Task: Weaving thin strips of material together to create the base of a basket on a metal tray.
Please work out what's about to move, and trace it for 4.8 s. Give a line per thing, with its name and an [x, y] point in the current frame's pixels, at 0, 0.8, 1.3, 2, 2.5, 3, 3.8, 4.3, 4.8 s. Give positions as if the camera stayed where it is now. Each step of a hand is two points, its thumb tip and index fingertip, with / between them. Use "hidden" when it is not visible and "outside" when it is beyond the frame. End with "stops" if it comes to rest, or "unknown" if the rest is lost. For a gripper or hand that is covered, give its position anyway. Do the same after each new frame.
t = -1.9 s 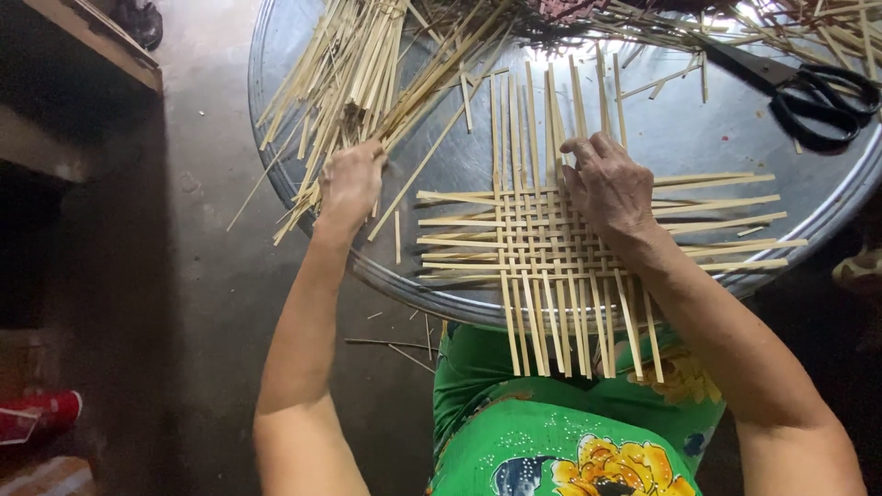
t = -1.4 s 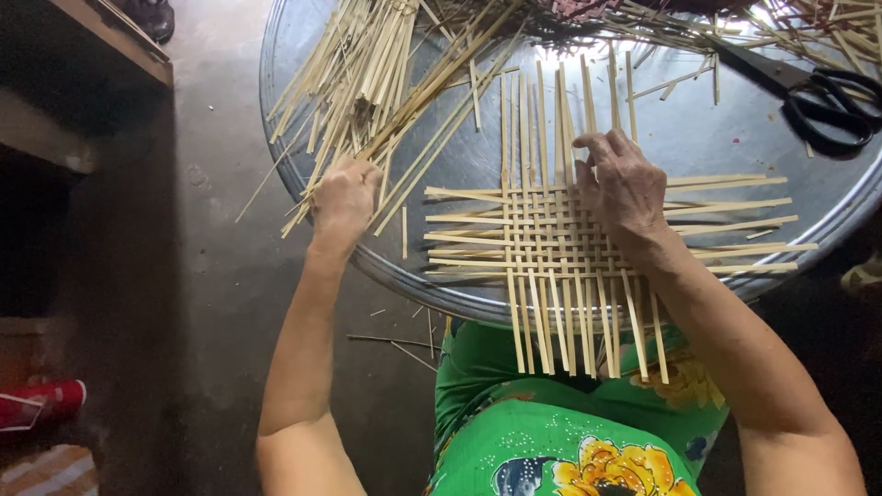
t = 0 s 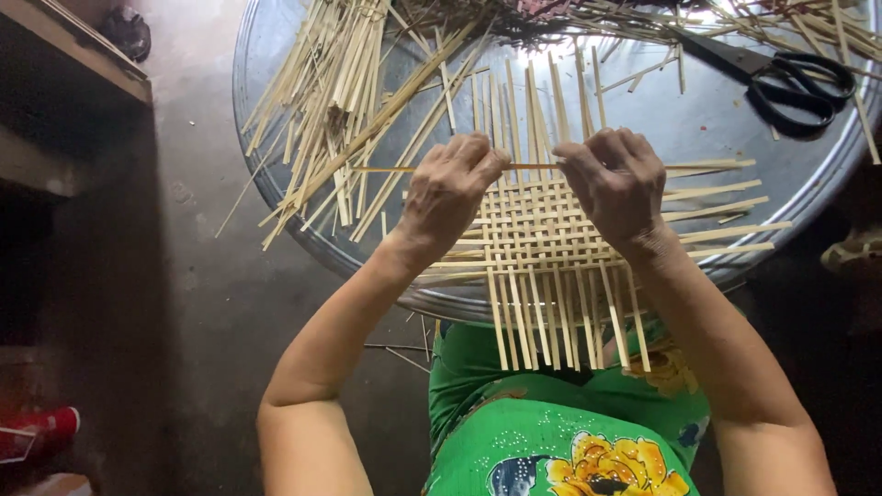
woven bamboo basket base: [547, 226] [547, 226] [547, 226] [547, 226] [562, 231] [560, 235] [572, 242] stops
long thin bamboo strip: [540, 167] [780, 74] [808, 211] [629, 263] [643, 295] [631, 311] [733, 149] [695, 142] [645, 146]
left hand: [498, 164]/[502, 165] [469, 134]/[479, 137] [479, 96]/[478, 96] [482, 88]/[483, 90] [507, 76]/[510, 66] [517, 88]/[500, 66] [536, 114]/[535, 101] [523, 118]/[519, 110] [489, 123]/[495, 115]
right hand: [567, 150]/[562, 149] [733, 82]/[715, 95] [707, 148]/[669, 142] [610, 269]/[593, 247] [608, 268]/[598, 249] [599, 276]/[596, 263] [707, 123]/[688, 119] [618, 132]/[606, 136] [580, 168]/[574, 162]

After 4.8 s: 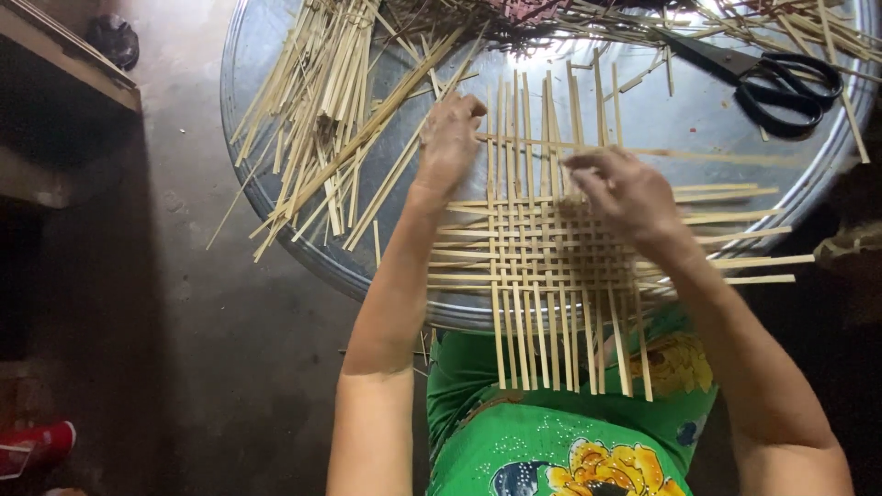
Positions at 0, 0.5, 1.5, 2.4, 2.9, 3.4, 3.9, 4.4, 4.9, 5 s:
long thin bamboo strip: [637, 150] [632, 157] [628, 145] [614, 166] [620, 168] [622, 169] [619, 168] [638, 194] [627, 172] [625, 176]
left hand: [480, 129]/[486, 121] [536, 186]/[508, 138] [539, 189]/[524, 149] [533, 189]/[524, 160] [531, 190]/[530, 166] [532, 187]/[530, 163] [532, 194]/[534, 168] [531, 214]/[553, 169] [553, 216]/[544, 164] [556, 217]/[545, 166]
right hand: [572, 174]/[567, 167] [546, 194]/[557, 149] [590, 172]/[589, 153] [586, 168]/[591, 162] unknown

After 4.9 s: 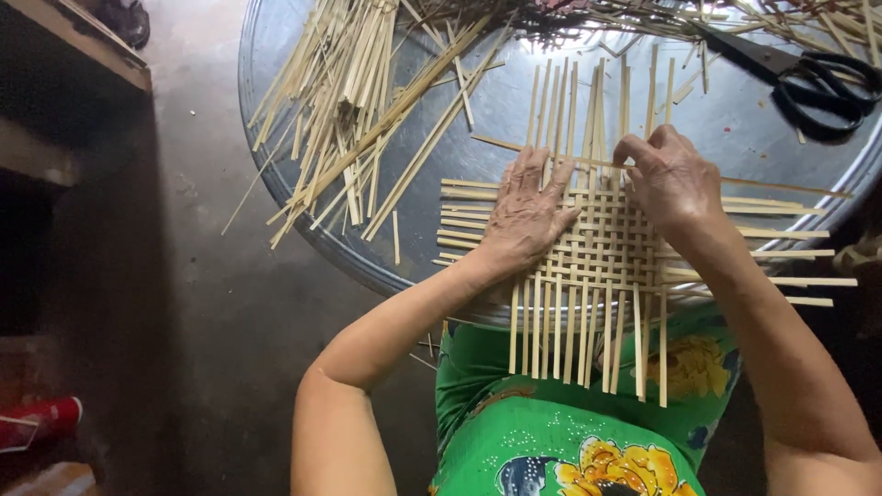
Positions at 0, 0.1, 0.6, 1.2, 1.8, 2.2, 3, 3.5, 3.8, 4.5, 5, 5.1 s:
long thin bamboo strip: [657, 171] [654, 174] [647, 173] [643, 167] [637, 164] [631, 167] [631, 175] [635, 175] [639, 173] [605, 138] [593, 141] [596, 139]
left hand: [577, 212]/[571, 159] [581, 214]/[572, 161] [584, 211]/[552, 149] [584, 210]/[548, 164] [587, 211]/[548, 169] [584, 211]/[548, 170] [586, 211]/[548, 179] [587, 213]/[549, 169] [581, 185]/[590, 174] [595, 158]/[590, 163] [591, 153]/[593, 151] [594, 153]/[594, 152]
right hand: [629, 178]/[619, 163] [629, 178]/[616, 164] [626, 174]/[616, 159] [614, 176]/[612, 169] [612, 171]/[603, 174] [607, 172]/[597, 175] [601, 181]/[596, 180] [610, 180]/[602, 177] [615, 213]/[615, 216] [617, 138]/[603, 144] [602, 112]/[612, 120] [612, 104]/[610, 110]

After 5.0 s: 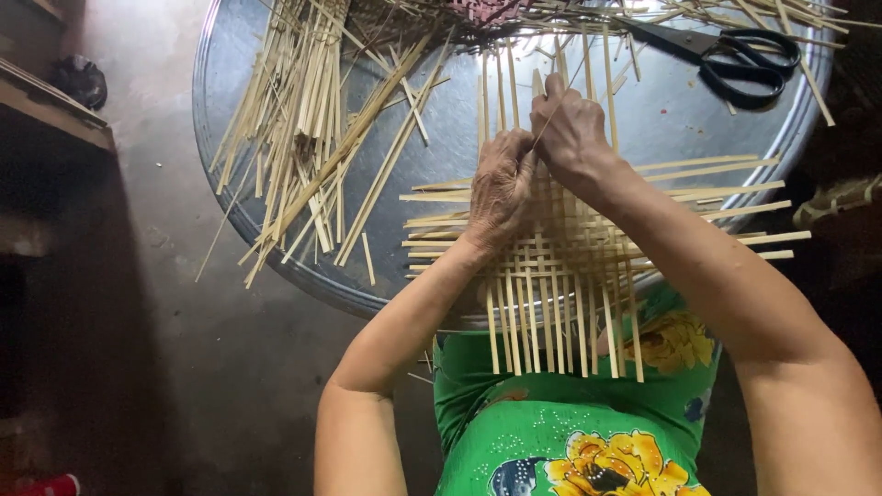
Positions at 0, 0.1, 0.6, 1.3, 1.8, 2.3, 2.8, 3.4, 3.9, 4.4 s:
long thin bamboo strip: [537, 139] [539, 137] [537, 149] [588, 160] [596, 160] [576, 149] [564, 153] [566, 154] [589, 166] [588, 174]
left hand: [534, 151]/[536, 149] [537, 150]/[537, 150] [528, 145]/[520, 153] [519, 157]/[524, 148] [575, 181]/[569, 168] [569, 157]/[565, 158] [562, 152]/[561, 160] [563, 160]/[556, 160] [556, 173]/[558, 170] [519, 184]/[531, 174]
right hand: [543, 111]/[554, 116] [550, 102]/[550, 107] [538, 116]/[544, 121] [565, 167]/[563, 149] [588, 187]/[587, 187] [569, 153]/[566, 156] [559, 158]/[570, 165] [564, 168]/[568, 162] [570, 169]/[567, 164] [559, 195]/[574, 178]

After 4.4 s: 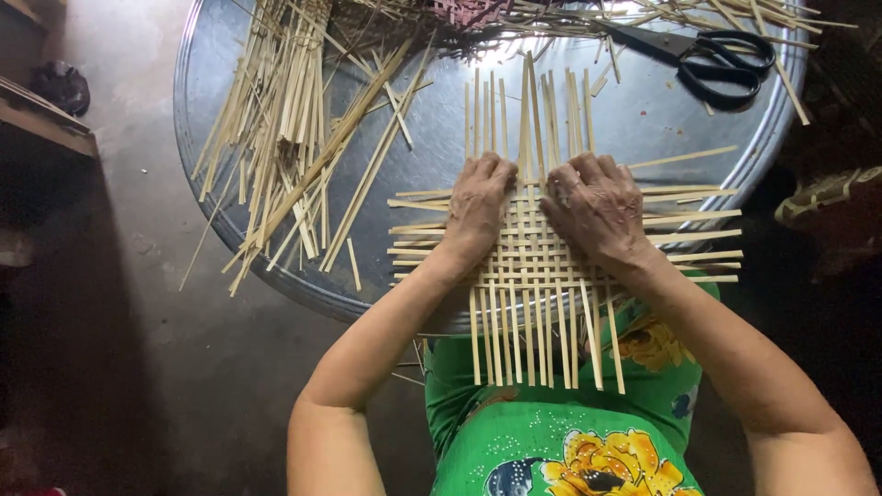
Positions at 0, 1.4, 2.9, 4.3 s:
long thin bamboo strip: [569, 176] [571, 181] [579, 178] [566, 159]
left hand: [503, 188]/[513, 177] [526, 166]/[511, 168] [591, 185]/[582, 176] [564, 149]/[566, 149]
right hand: [542, 198]/[556, 181] [541, 198]/[541, 185] [614, 203]/[617, 206] [564, 152]/[572, 157]

